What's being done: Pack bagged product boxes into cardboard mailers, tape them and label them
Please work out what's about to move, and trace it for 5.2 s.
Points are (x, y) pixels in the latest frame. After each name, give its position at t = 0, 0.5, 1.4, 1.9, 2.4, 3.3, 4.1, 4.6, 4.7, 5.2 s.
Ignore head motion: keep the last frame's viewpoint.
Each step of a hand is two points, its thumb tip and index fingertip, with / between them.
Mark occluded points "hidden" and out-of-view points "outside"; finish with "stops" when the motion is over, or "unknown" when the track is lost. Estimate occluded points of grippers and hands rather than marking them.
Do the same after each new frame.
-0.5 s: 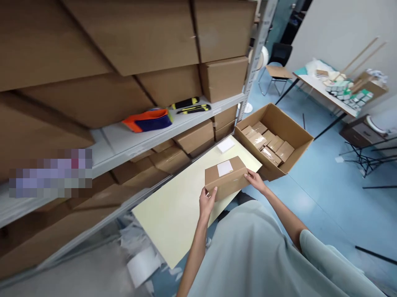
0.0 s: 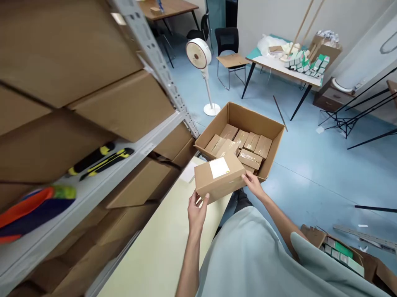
small taped cardboard mailer with white label: (220, 177) (253, 143) (237, 151) (241, 156) stops
left hand: (206, 194)/(199, 188) (246, 151)/(242, 150) (240, 152)/(238, 153) (225, 164)/(222, 164) (198, 223)/(195, 223) outside outside unknown
right hand: (242, 175)/(238, 167) (269, 137)/(267, 136) unknown

